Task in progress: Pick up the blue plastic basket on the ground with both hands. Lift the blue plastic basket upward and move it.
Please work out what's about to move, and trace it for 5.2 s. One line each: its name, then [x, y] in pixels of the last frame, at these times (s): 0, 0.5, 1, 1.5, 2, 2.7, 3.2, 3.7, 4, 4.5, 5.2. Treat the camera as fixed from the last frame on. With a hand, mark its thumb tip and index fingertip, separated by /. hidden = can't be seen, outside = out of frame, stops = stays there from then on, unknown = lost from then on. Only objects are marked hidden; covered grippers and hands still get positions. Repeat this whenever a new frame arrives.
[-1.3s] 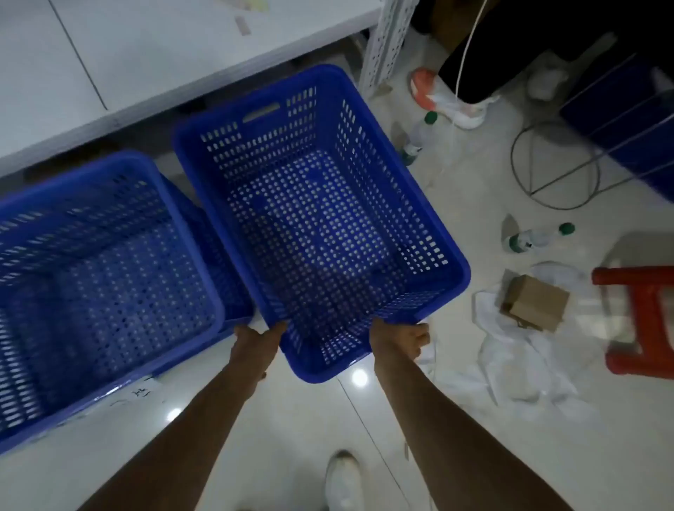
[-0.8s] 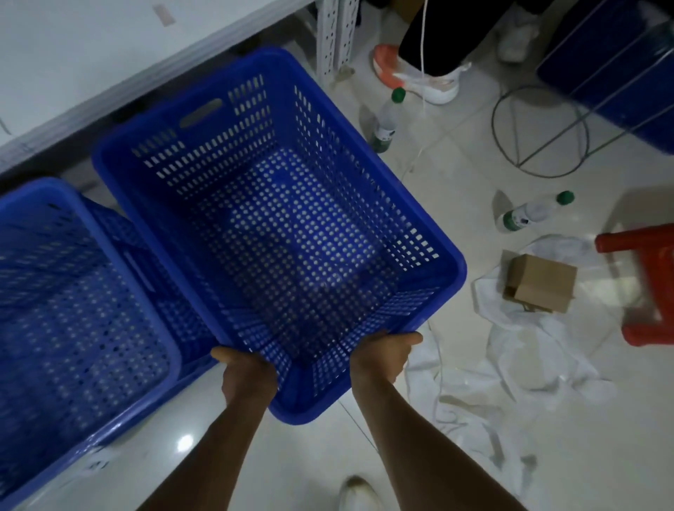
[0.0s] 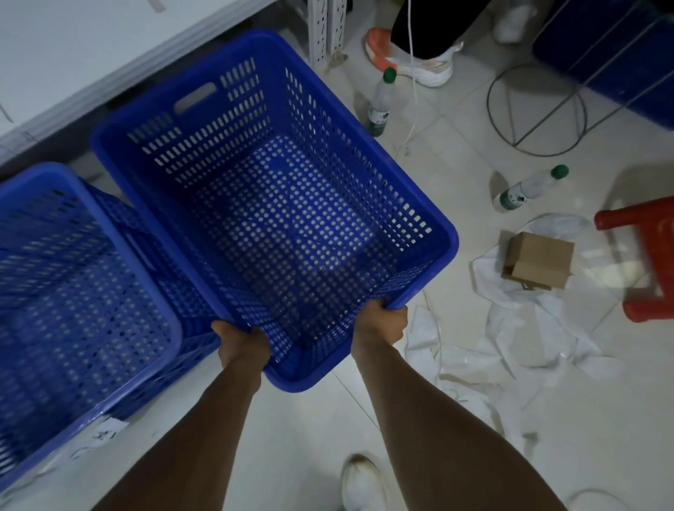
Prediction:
blue plastic basket: [278, 213] [295, 231] [306, 238] [307, 212] [231, 152] outside outside outside outside outside outside
left hand: [256, 331]/[237, 327] [252, 300]/[232, 305] [217, 298]/[209, 304] [199, 295]/[193, 303] [64, 292]/[61, 303] outside outside outside outside unknown
right hand: [381, 298]/[386, 298] [396, 300]/[392, 306] [412, 311]/[405, 314] [438, 320]/[433, 323] [473, 307]/[462, 307] [159, 375]/[159, 378] outside outside outside outside outside

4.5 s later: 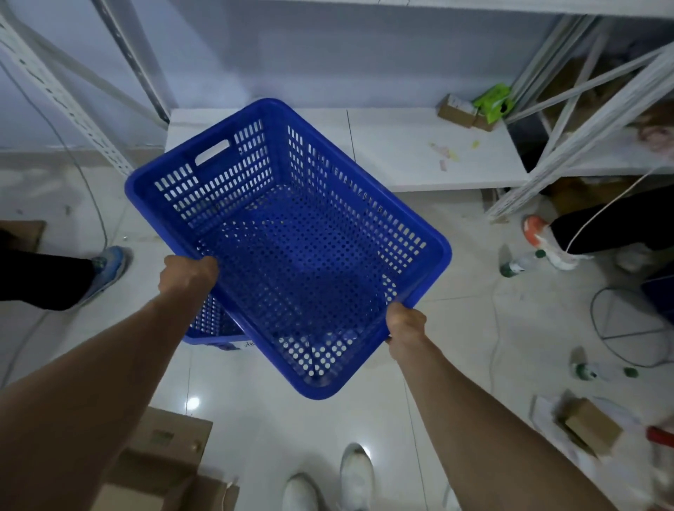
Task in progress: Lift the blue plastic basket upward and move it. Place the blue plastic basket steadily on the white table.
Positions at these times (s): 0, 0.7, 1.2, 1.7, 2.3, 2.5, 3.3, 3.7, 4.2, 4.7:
blue plastic basket: [291, 247] [298, 241] [294, 244] [292, 245] [288, 244] [281, 243] [272, 230] stops
left hand: [210, 263]/[190, 270] [227, 323]/[255, 288] [242, 311]/[258, 304] [239, 315]/[250, 309] [251, 321]/[262, 321] [272, 328]/[281, 328] [272, 309]/[279, 309] [255, 315]/[266, 313] [238, 315]/[249, 310] [225, 313]/[233, 310]
right hand: [386, 304]/[393, 312] [238, 338]/[277, 314] [268, 362]/[269, 357] [270, 353]/[270, 348] [303, 376]/[299, 364] [334, 368]/[324, 361] [376, 317]/[364, 319] [323, 314]/[312, 316] [326, 312]/[313, 315] [330, 311]/[316, 314]

